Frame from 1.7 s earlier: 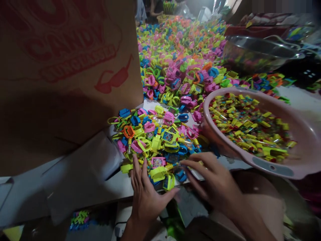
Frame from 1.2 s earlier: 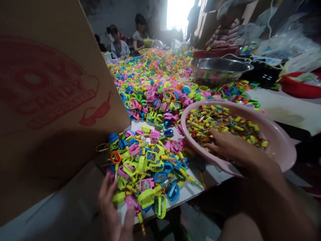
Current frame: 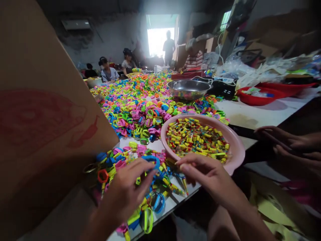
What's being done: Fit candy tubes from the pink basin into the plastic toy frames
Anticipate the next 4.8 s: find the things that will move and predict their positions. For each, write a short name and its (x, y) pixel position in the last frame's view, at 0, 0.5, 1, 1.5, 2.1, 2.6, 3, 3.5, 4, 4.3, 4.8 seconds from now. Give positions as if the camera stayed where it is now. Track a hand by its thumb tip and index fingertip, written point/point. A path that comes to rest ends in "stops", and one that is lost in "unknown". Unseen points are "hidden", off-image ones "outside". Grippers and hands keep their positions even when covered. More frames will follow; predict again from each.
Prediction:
blue toy watch frame: (151, 163) (153, 207) (153, 233) (148, 201) (133, 195) stops
yellow-capped candy tube: (172, 162) (168, 217) outside (156, 206) hidden hidden hidden hidden hidden hidden hidden
green toy watch frame: hidden hidden hidden hidden hidden hidden (142, 131) (146, 218) outside (136, 238) (139, 237)
yellow-capped candy tube: hidden hidden hidden hidden hidden hidden hidden (177, 201) outside outside outside
left hand: (153, 169)/(157, 168) (153, 228)/(159, 225) outside outside (121, 153)/(125, 152) unknown
right hand: (179, 163)/(179, 166) (169, 223)/(159, 218) outside (154, 211)/(153, 208) (171, 168)/(167, 166) (190, 151)/(193, 154) (189, 147)/(186, 147) (177, 207)/(168, 191) outside outside outside

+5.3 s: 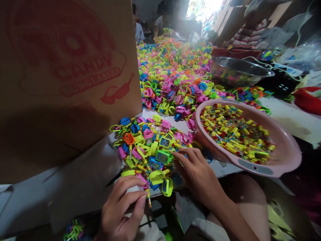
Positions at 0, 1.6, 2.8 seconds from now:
blue toy watch frame: hidden (178, 105) (169, 197)
left hand: (138, 194)/(148, 197) (182, 111)/(174, 110) (172, 221)/(180, 224)
right hand: (178, 162)/(171, 156) (242, 133)/(237, 135) (188, 227)/(175, 213)

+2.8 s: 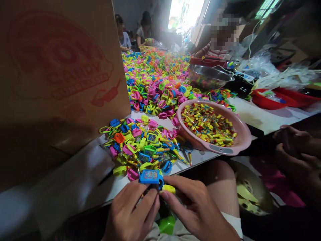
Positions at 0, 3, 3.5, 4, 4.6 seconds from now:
blue toy watch frame: (151, 177) (149, 161) stops
left hand: (153, 193)/(159, 193) (140, 198)/(123, 174) (136, 178)/(121, 159) unknown

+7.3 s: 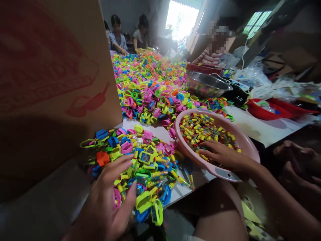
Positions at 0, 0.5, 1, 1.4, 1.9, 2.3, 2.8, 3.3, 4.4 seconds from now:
pink toy watch frame: hidden hidden (166, 122) (145, 158) (122, 239) outside outside outside (122, 198)
yellow-capped candy tube: hidden hidden hidden hidden (209, 162) outside outside outside hidden
left hand: (130, 184)/(132, 164) (168, 133)/(174, 133) (167, 124)/(164, 124) (152, 171)/(148, 168) outside/(127, 230) outside outside outside (131, 234)/(114, 211)

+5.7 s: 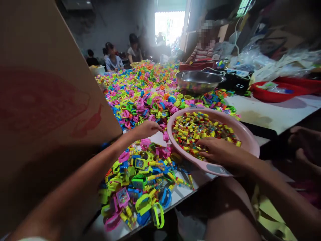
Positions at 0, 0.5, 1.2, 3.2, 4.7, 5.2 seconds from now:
pink toy watch frame: hidden (157, 133) (134, 238) (107, 211) hidden (113, 204)
yellow-capped candy tube: hidden hidden (182, 238) (119, 223) hidden hidden
left hand: (157, 131)/(161, 134) (158, 136)/(158, 135) outside (85, 240)/(91, 233) (160, 130)/(161, 126) (149, 120)/(147, 127)

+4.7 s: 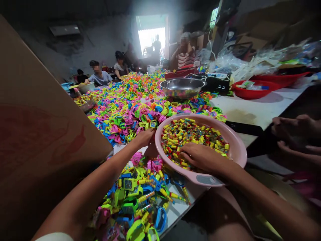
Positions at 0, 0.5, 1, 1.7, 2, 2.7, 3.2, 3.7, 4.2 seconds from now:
pink toy watch frame: hidden (141, 137) (127, 164) (115, 161) (114, 162) (119, 165) (125, 169) (122, 195) hidden
yellow-capped candy tube: hidden hidden hidden (136, 172) (127, 173) (136, 178) (131, 183) (131, 199) hidden
left hand: (157, 140)/(157, 134) (143, 132)/(142, 139) (125, 170)/(129, 166) (108, 171)/(116, 162) (108, 174)/(119, 165) (116, 177)/(120, 169) (121, 185)/(122, 175) (68, 150)/(78, 155) (64, 155)/(74, 159)
right hand: (182, 154)/(184, 159) (185, 154)/(183, 155) (166, 163)/(167, 160) (129, 180)/(136, 169) (120, 176)/(126, 174) (132, 177)/(134, 183) (127, 178)/(136, 192) (128, 203)/(126, 201) (105, 208)/(102, 213)

